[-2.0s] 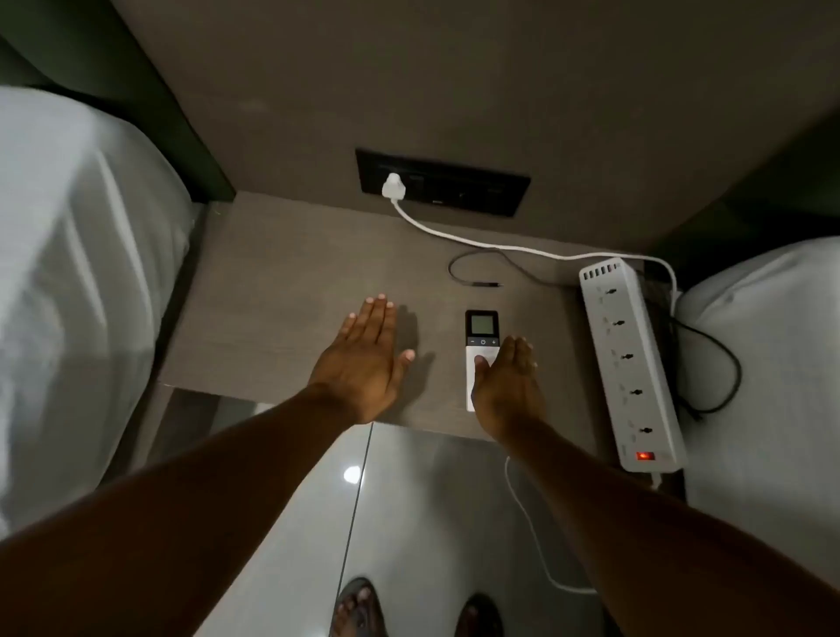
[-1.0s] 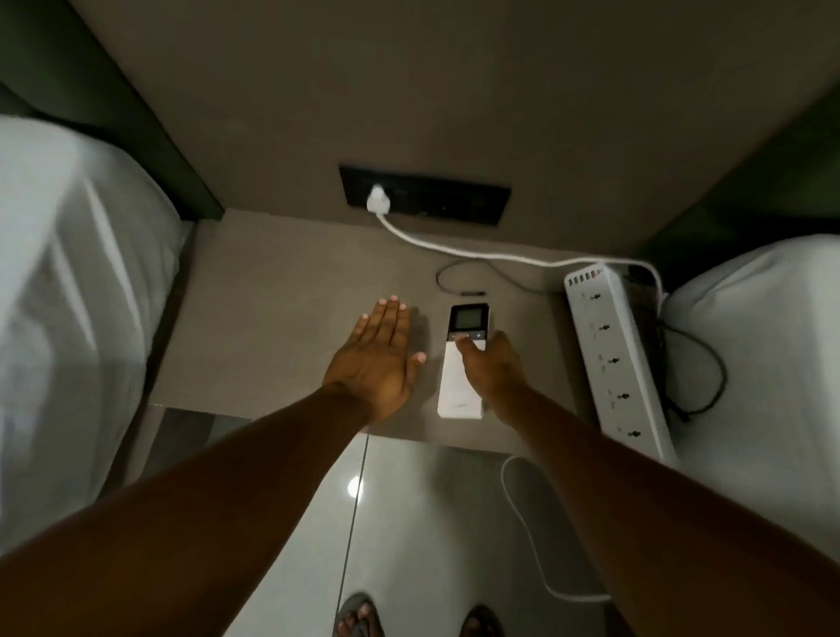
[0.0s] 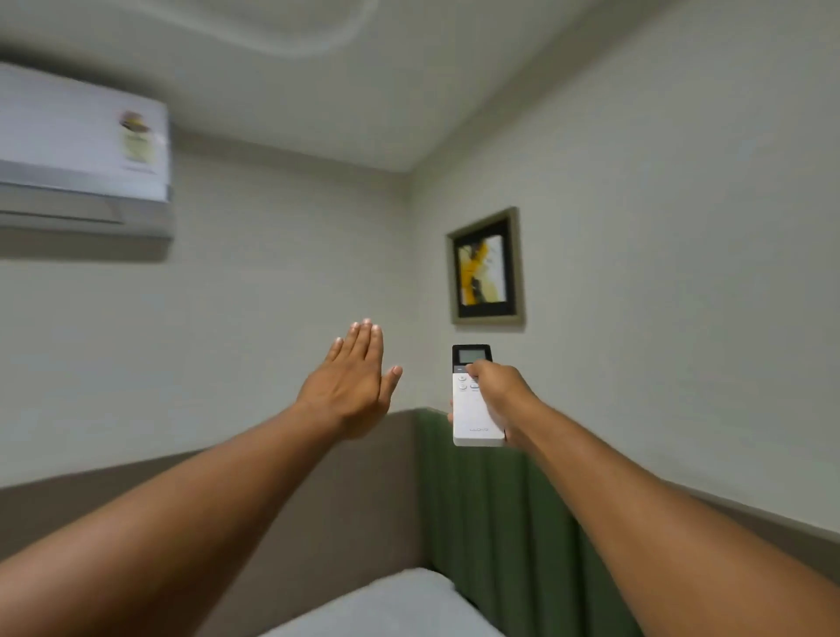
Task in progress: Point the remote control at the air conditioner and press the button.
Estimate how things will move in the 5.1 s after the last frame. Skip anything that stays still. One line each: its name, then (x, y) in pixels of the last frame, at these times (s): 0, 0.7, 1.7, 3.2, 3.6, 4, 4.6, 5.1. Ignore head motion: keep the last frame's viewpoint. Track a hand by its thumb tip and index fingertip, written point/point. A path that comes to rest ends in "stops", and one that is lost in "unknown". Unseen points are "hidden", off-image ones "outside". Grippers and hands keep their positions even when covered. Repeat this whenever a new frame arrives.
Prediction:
white air conditioner remote with black top: (476, 395) outside outside outside outside outside outside outside
left hand: (396, 360)/(375, 318) outside outside outside outside outside outside outside
right hand: (472, 376)/(460, 386) outside outside outside outside outside outside outside

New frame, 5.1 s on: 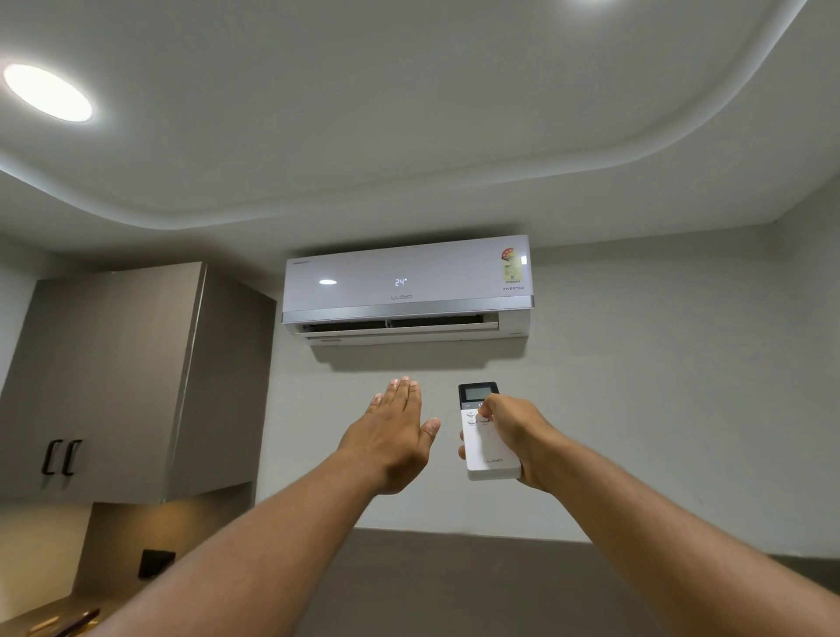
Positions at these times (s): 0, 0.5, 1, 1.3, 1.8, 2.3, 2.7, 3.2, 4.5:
white air conditioner remote with black top: (487, 429) (488, 427) (490, 430) (490, 431) (484, 434) (481, 432) (479, 435) (475, 435) (470, 437)
left hand: (434, 419)/(415, 379) (435, 417)/(416, 377) (436, 418)/(415, 378) (435, 418)/(415, 378) (429, 420)/(409, 380) (426, 419)/(406, 379) (423, 423)/(404, 382) (419, 421)/(399, 381) (408, 418)/(391, 377)
right hand: (486, 419)/(475, 422) (486, 416)/(476, 418) (490, 419)/(478, 421) (488, 419)/(479, 421) (482, 424)/(471, 425) (479, 422)/(469, 423) (477, 425)/(467, 426) (474, 425)/(465, 427) (467, 420)/(456, 426)

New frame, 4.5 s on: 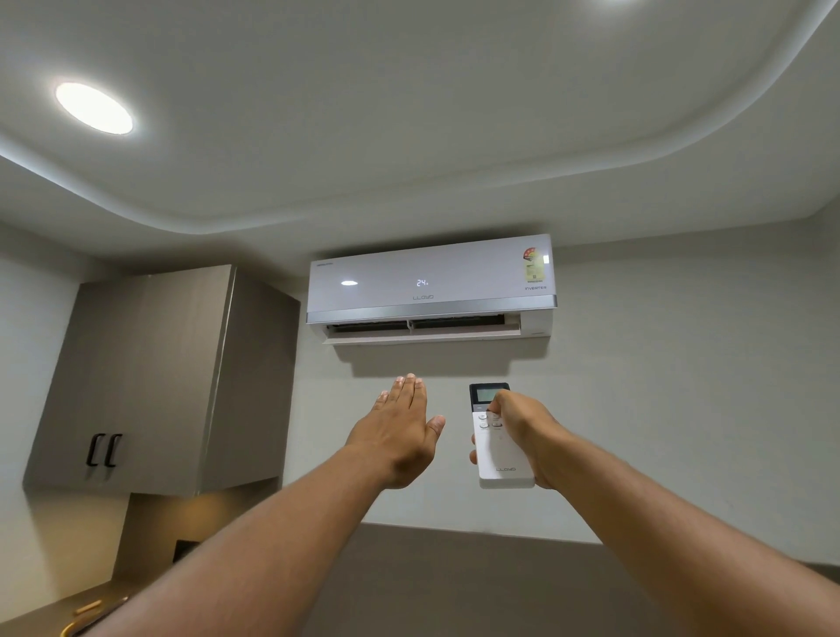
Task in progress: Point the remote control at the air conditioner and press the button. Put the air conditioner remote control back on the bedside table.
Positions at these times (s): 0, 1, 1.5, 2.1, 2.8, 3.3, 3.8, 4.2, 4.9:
white air conditioner remote with black top: (499, 435) (503, 430) (503, 427) (501, 425) (612, 435) hidden hidden hidden hidden
left hand: (439, 415)/(420, 376) (436, 413)/(418, 374) (436, 411)/(417, 372) (432, 411)/(413, 372) (540, 419)/(511, 379) outside unknown
right hand: (497, 418)/(484, 424) (502, 413)/(487, 420) (489, 402)/(487, 414) (466, 403)/(490, 407) (569, 413)/(592, 415) unknown

